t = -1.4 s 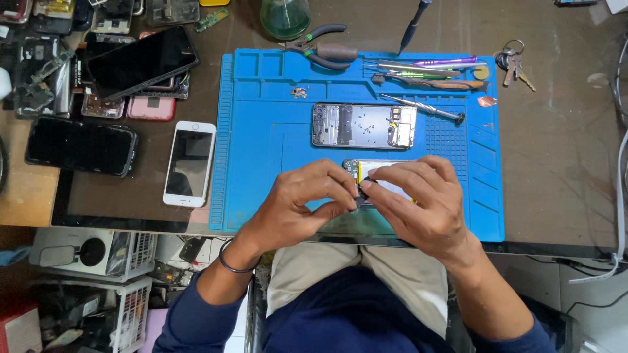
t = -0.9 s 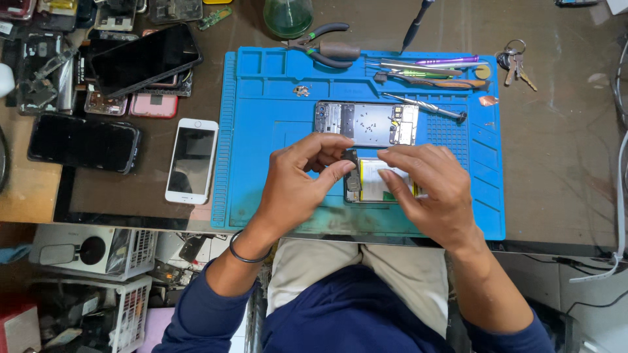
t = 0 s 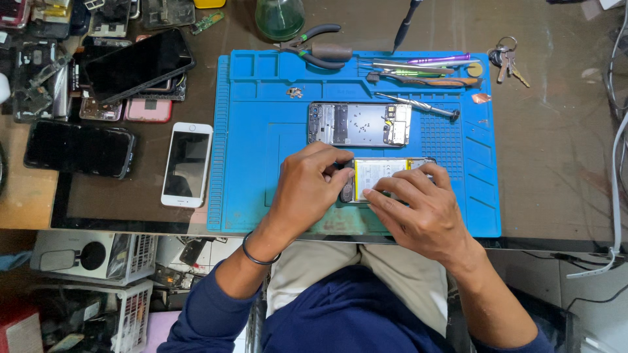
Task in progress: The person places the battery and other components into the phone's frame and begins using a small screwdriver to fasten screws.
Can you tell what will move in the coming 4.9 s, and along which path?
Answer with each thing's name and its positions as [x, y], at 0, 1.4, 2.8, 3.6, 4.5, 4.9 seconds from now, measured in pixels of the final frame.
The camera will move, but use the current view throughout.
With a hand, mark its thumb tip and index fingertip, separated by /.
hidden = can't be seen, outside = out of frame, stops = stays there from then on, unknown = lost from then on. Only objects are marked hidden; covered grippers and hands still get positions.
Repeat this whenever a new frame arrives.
left hand: [346, 170]/[352, 153] [350, 173]/[353, 158] [351, 187]/[358, 158] [351, 191]/[355, 160] stops
right hand: [371, 199]/[365, 195] [361, 206]/[358, 202] [370, 204]/[356, 200] [372, 203]/[360, 202] [366, 204]/[352, 199] [370, 205]/[359, 185]

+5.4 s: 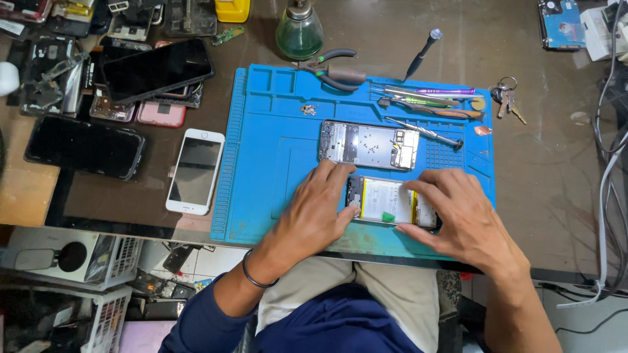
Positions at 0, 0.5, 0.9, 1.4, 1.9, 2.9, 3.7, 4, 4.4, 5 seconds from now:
opened phone with yellow-edged battery: [391, 202] [400, 195] [407, 149] [394, 166] [390, 168] [385, 164] [380, 168] [391, 173] [392, 174] [367, 148]
small black speaker cover: [354, 195] [372, 169] [410, 101] [409, 127] [406, 131] hidden [411, 193] [411, 193] [411, 193] [412, 199]
left hand: [355, 211]/[354, 172] [364, 181]/[362, 155] [397, 104]/[402, 100] [406, 122]/[411, 115] [396, 122]/[407, 122] [369, 109]/[396, 120] [392, 127]/[381, 126] [409, 140]/[401, 133] [405, 141]/[403, 133] [371, 108]/[364, 104]
right hand: [399, 228]/[405, 188] [397, 221]/[420, 168] [427, 155]/[447, 107] [419, 139]/[416, 132] [417, 145]/[427, 124] [422, 138]/[421, 134] [424, 170]/[417, 170] [422, 141]/[417, 135] [423, 135]/[419, 139] [414, 208]/[400, 199]

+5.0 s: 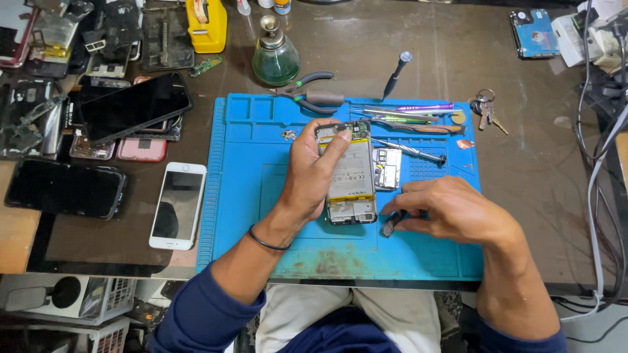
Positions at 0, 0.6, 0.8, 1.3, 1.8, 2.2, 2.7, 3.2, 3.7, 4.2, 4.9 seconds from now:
opened phone with yellow-edged battery: [347, 173] [365, 199] [367, 201] [367, 200] [368, 201] [372, 202] [372, 204] [371, 205] [371, 204] [375, 203] [377, 203]
small black speaker cover: [397, 220] [425, 179] [410, 155] [414, 152] [428, 143] [431, 161] [434, 162] [425, 161] [405, 161] [387, 165] [382, 166]
left hand: [347, 133]/[341, 128] [379, 159]/[370, 152] [383, 163]/[378, 155] [388, 176]/[388, 164] [386, 178]/[388, 164] [382, 174]/[382, 159] [385, 175]/[385, 161] [384, 171]/[384, 159] [375, 169]/[376, 154] [378, 190]/[386, 153] [375, 192]/[388, 153]
right hand: [401, 228]/[386, 220] [430, 187]/[430, 178] [422, 163]/[423, 139] [425, 151]/[420, 138] [432, 151]/[419, 132] [403, 165]/[405, 165] [403, 165]/[406, 170] [397, 164]/[399, 161] [406, 169]/[404, 143] [391, 169]/[390, 152] [390, 167]/[388, 154]

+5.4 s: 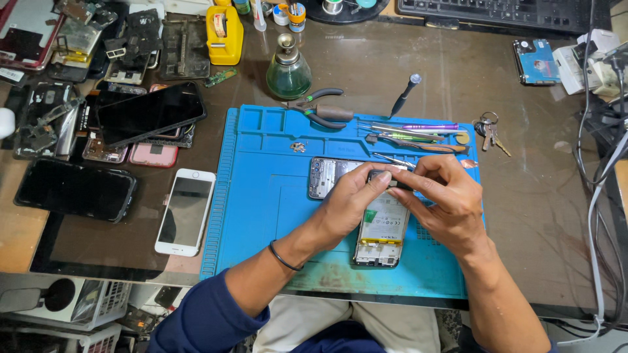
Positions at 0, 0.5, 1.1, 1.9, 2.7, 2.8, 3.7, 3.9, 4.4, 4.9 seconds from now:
right hand: [398, 183]/[394, 170] [412, 177]/[411, 159] [411, 180]/[410, 173] [406, 182]/[408, 181] [406, 183]/[403, 176] [407, 182]/[404, 175] [406, 184]/[400, 179] [408, 184]/[402, 180] [406, 186]/[400, 180] [401, 189]/[395, 182]

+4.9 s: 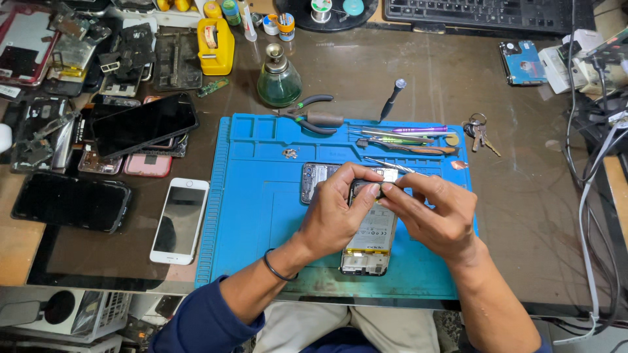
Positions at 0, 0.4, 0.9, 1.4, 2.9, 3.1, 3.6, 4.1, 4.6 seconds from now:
opened phone with yellow-edged battery: [370, 227] [370, 224] [372, 221] [375, 222] [368, 223] [370, 223] [373, 219] [324, 258] [354, 232]
small black speaker cover: [376, 189] [380, 187] [385, 187] [387, 188] [387, 189] [389, 188] [417, 208] [363, 255] [388, 235]
left hand: [372, 184]/[380, 175] [369, 180]/[378, 173] [372, 181]/[381, 174] [382, 191]/[389, 177] [380, 187]/[380, 186] [386, 195]/[384, 183] [379, 226]/[388, 187] [331, 287]/[343, 222] [365, 284]/[359, 238]
right hand: [389, 191]/[383, 185] [399, 187]/[392, 185] [398, 188]/[396, 187] [395, 192]/[395, 186] [399, 193]/[396, 182] [399, 190]/[397, 186] [406, 181]/[402, 182] [411, 176]/[410, 171] [465, 152]/[460, 155]

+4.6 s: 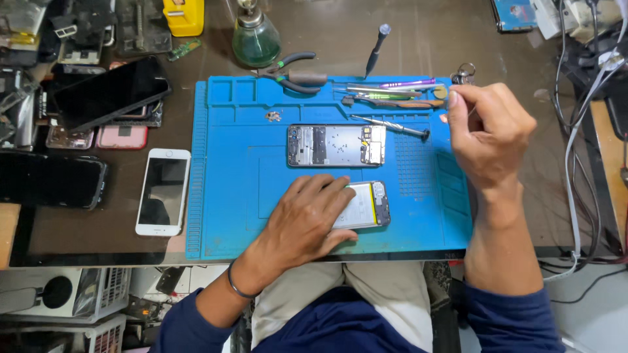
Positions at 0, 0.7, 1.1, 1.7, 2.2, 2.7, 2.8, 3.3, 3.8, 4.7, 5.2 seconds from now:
silver precision screwdriver with black cap: [392, 126] [392, 126] [392, 126] [392, 126] [392, 126] [392, 126] [393, 126] [423, 113] [474, 73] [410, 105] [396, 124]
left hand: [356, 242]/[348, 198] [352, 228]/[346, 190] [364, 212]/[350, 186] [343, 185]/[349, 170] [327, 166]/[333, 152] [305, 144]/[309, 134] [308, 147]/[310, 137] [313, 161]/[309, 140] [312, 174]/[309, 142] [316, 148]/[315, 134] [340, 174]/[335, 167]
right hand: [453, 99]/[448, 103] [340, 321]/[334, 302] [358, 325]/[352, 315] [354, 321]/[336, 305] [359, 310]/[333, 298] [426, 141]/[426, 126] [418, 136]/[423, 128] [441, 120]/[446, 119] [494, 59]/[497, 63] [396, 113]/[428, 72] [382, 141]/[398, 100]

